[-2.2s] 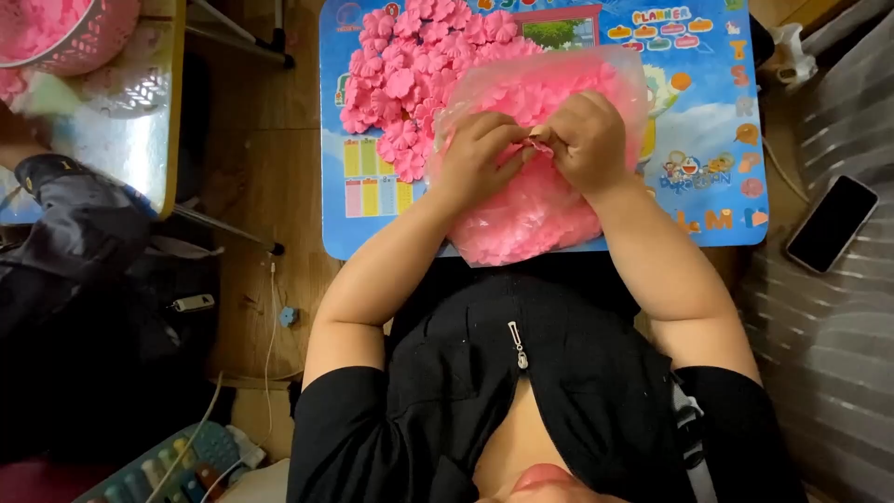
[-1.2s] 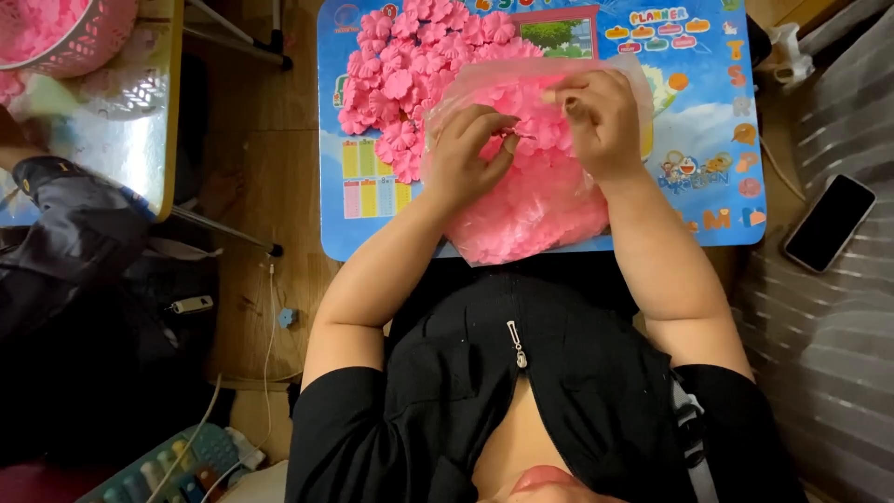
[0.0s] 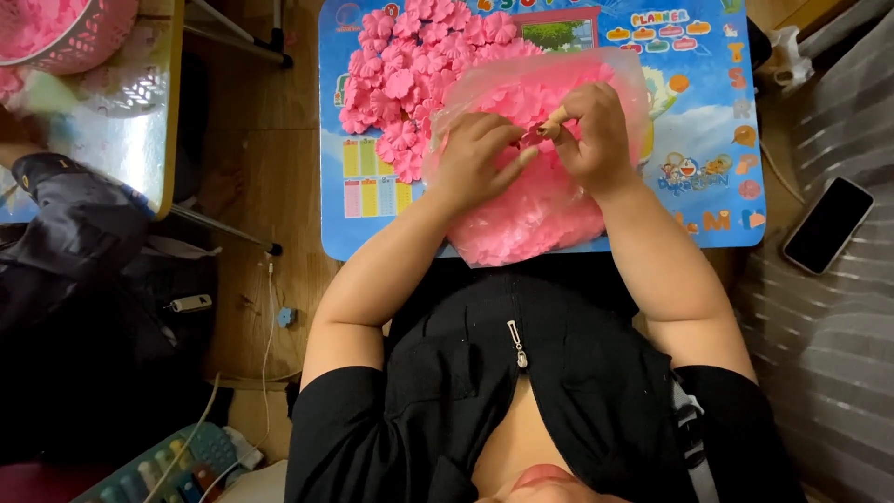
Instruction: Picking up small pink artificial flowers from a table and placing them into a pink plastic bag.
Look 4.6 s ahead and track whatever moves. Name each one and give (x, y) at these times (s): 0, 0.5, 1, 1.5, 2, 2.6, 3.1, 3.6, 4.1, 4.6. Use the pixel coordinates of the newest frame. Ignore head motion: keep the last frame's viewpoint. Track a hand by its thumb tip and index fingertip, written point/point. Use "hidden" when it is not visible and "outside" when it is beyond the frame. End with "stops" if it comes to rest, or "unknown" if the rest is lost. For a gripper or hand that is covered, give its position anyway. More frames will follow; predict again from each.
left hand: (533, 149)/(525, 133) (521, 152)/(520, 145) (546, 170)/(544, 109) (528, 154)/(526, 142) (507, 144)/(529, 125) (509, 140)/(536, 113) (515, 142)/(538, 111) (505, 147)/(535, 103) (532, 158)/(537, 128) (521, 149)/(520, 141)
right hand: (536, 125)/(556, 117) (527, 152)/(547, 144) (530, 144)/(549, 141) (523, 134)/(554, 144) (560, 113)/(556, 106) (551, 104)/(571, 118) (528, 143)/(540, 122) (540, 130)/(552, 137) (528, 141)/(549, 146) (532, 133)/(541, 131)

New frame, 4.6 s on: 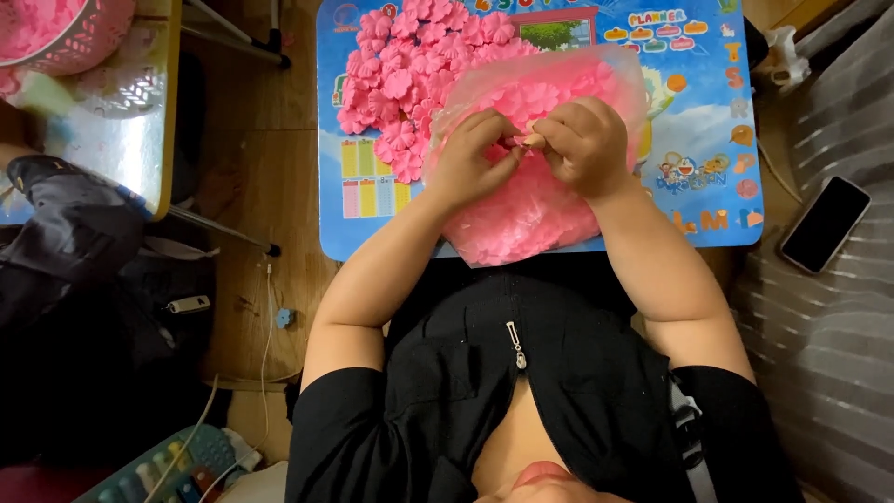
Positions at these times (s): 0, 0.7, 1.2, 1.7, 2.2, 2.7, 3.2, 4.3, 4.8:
small pink artificial flower: hidden hidden (539, 135) (529, 134) (533, 142) (533, 153) (530, 157) hidden hidden
left hand: (520, 150)/(519, 141) (505, 147)/(511, 129) (512, 145)/(523, 130) (524, 152)/(517, 126) (522, 152)/(519, 144) (536, 165)/(542, 128) (522, 163)/(523, 150) (495, 134)/(522, 99) (533, 155)/(529, 135)
right hand: (531, 133)/(540, 131) (542, 102)/(555, 99) (527, 155)/(528, 107) (531, 138)/(547, 135) (531, 135)/(550, 133) (529, 147)/(550, 147) (522, 144)/(549, 149) (550, 115)/(565, 97) (528, 131)/(530, 110)

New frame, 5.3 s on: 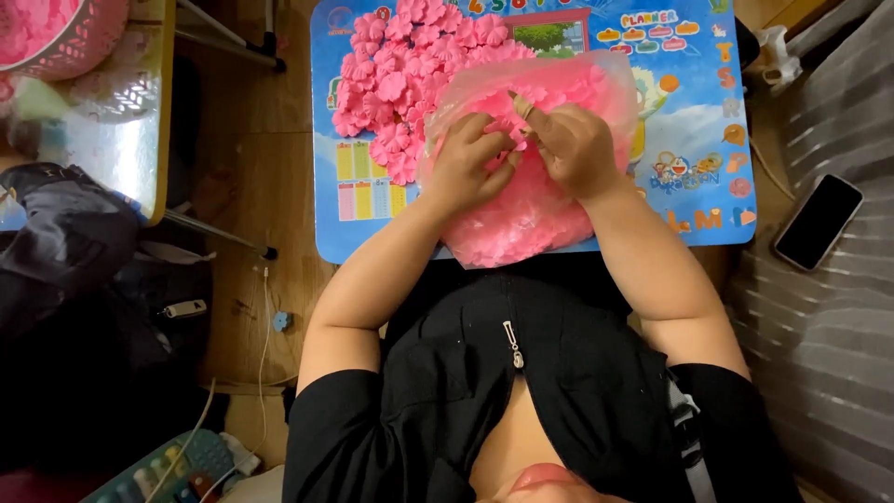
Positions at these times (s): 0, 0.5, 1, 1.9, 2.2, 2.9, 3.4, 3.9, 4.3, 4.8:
left hand: (521, 151)/(512, 151) (517, 150)/(511, 145) (520, 150)/(510, 145) (486, 142)/(505, 91) (494, 154)/(520, 93) (501, 128)/(494, 66) (496, 137)/(511, 88) (514, 133)/(508, 113) (514, 149)/(513, 145) (524, 140)/(515, 87)
right hand: (530, 128)/(518, 100) (536, 130)/(522, 99) (527, 133)/(515, 106) (563, 103)/(564, 72) (536, 156)/(531, 132) (563, 107)/(549, 79) (517, 120)/(521, 135) (524, 120)/(531, 111) (516, 136)/(528, 103) (521, 125)/(532, 104)

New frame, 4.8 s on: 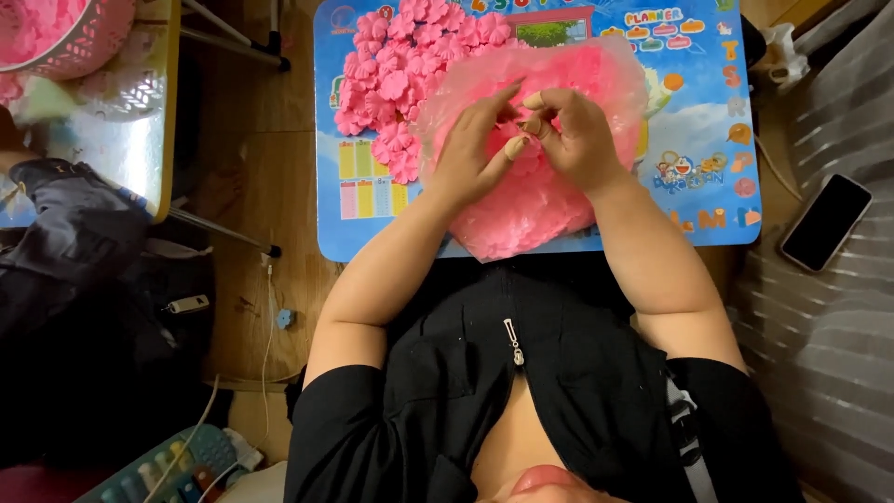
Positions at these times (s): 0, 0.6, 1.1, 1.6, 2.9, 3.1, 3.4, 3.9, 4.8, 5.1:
left hand: (526, 139)/(518, 85) (527, 147)/(518, 137) (507, 148)/(505, 136) (499, 138)/(515, 124) (522, 141)/(513, 124) (536, 159)/(511, 124) (513, 141)/(515, 129) (498, 130)/(492, 128) (511, 135)/(516, 135) (532, 145)/(516, 123)
right hand: (524, 123)/(534, 102) (526, 128)/(523, 101) (551, 99)/(564, 71) (547, 102)/(558, 72) (536, 114)/(537, 80) (537, 124)/(524, 88) (532, 116)/(526, 69) (570, 98)/(581, 53) (524, 136)/(535, 77) (526, 126)/(531, 84)

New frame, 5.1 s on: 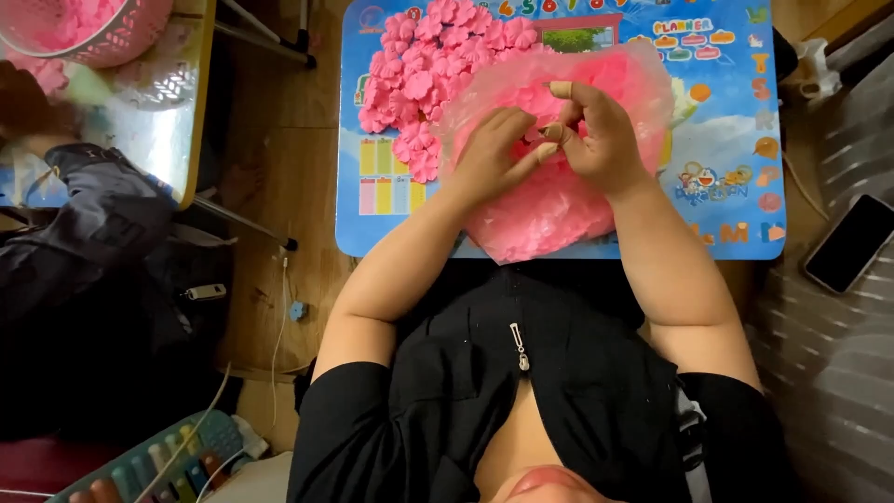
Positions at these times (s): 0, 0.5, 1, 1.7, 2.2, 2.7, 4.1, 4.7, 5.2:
left hand: (552, 148)/(536, 126) (543, 143)/(540, 134) (543, 141)/(533, 147) (553, 156)/(519, 161) (557, 181)/(540, 163) (543, 144)/(518, 154) (537, 146)/(522, 157) (532, 138)/(529, 151) (537, 143)/(532, 153)
right hand: (546, 130)/(553, 88) (549, 121)/(555, 99) (544, 127)/(547, 84) (549, 127)/(543, 90) (546, 160)/(540, 95) (555, 134)/(562, 73) (547, 137)/(536, 100) (542, 159)/(546, 88) (541, 156)/(539, 94)

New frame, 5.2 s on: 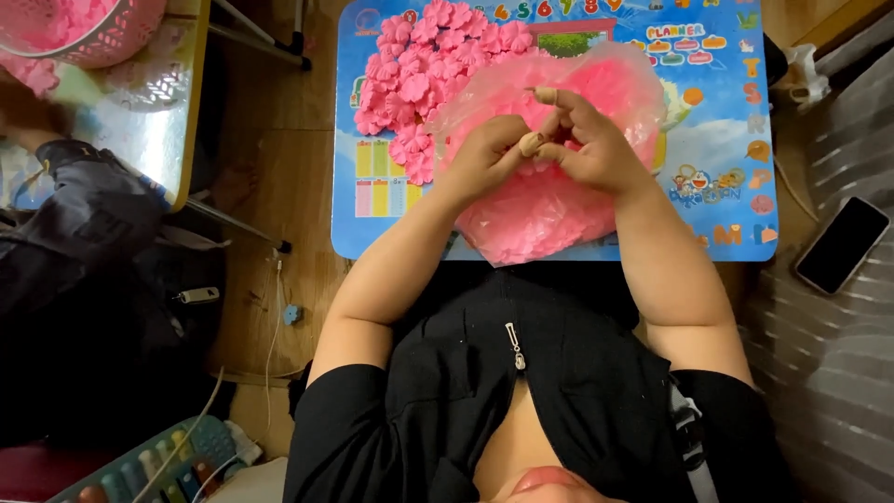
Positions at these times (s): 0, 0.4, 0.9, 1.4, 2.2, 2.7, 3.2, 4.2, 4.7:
left hand: (534, 143)/(528, 152) (537, 146)/(535, 154) (540, 153)/(520, 168) (546, 159)/(521, 171) (538, 155)/(521, 165) (517, 127)/(505, 155) (532, 124)/(499, 145) (486, 145)/(489, 142) (497, 241)/(491, 192)
right hand: (538, 156)/(536, 94) (538, 140)/(537, 103) (557, 135)/(558, 88) (523, 189)/(526, 103) (520, 169)/(521, 104) (537, 144)/(528, 116) (557, 131)/(562, 101) (609, 139)/(597, 74) (595, 186)/(566, 90)

